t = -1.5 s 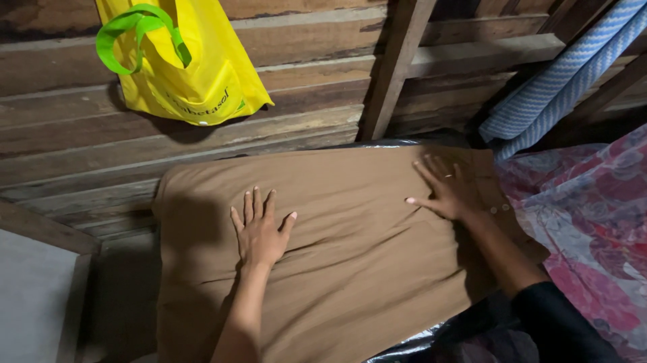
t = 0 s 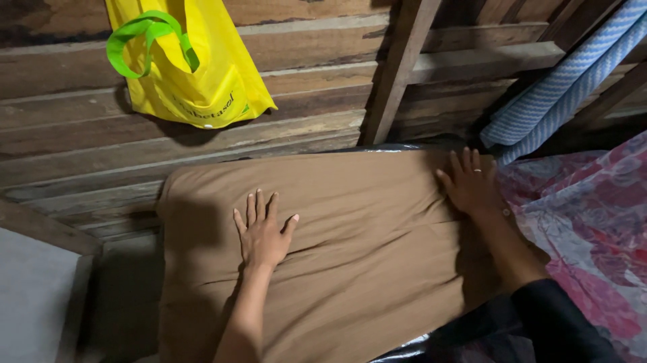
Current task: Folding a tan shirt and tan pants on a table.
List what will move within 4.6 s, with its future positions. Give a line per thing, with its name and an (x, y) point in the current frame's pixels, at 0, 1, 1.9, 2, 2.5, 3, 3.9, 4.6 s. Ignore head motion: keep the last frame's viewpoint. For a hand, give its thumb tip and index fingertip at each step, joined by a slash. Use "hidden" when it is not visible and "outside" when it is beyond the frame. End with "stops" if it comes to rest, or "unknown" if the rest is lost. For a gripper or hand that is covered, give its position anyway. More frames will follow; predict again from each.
left hand: (296, 217)/(274, 192) (294, 215)/(271, 191) (295, 216)/(273, 193) (296, 216)/(274, 192) (295, 216)/(273, 192) (358, 192)/(337, 167) (243, 185)/(217, 169) (236, 200)/(212, 192)
right hand: (438, 177)/(452, 150) (401, 182)/(409, 155) (391, 192)/(393, 162) (407, 184)/(417, 157) (374, 187)/(383, 159) stops

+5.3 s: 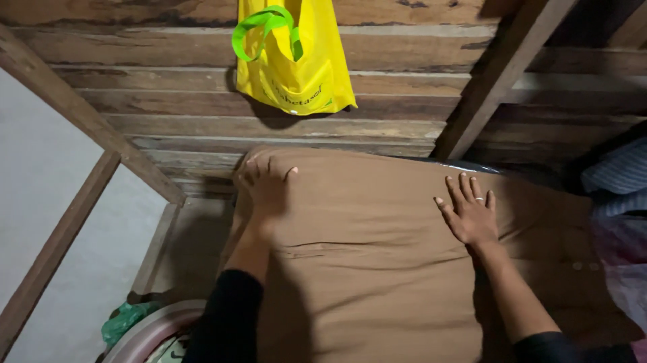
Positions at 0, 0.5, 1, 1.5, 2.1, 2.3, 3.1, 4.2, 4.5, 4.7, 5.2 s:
left hand: (308, 173)/(288, 156) (352, 208)/(338, 181) (325, 194)/(303, 171) (350, 209)/(333, 182) stops
right hand: (438, 203)/(450, 177) (439, 202)/(451, 177) (438, 201)/(451, 176) (359, 214)/(360, 186) (473, 199)/(490, 175) (462, 214)/(470, 185) (484, 205)/(494, 179) (499, 198)/(518, 176) (457, 199)/(468, 171) (449, 211)/(459, 179) (444, 200)/(454, 171)

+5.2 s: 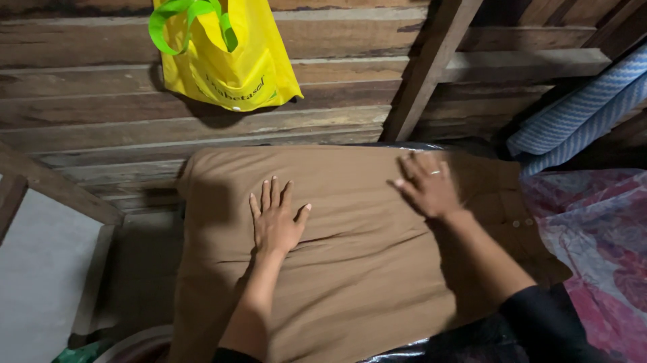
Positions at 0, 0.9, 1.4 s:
right hand: (398, 185)/(404, 156) (370, 193)/(374, 163) (415, 180)/(431, 153)

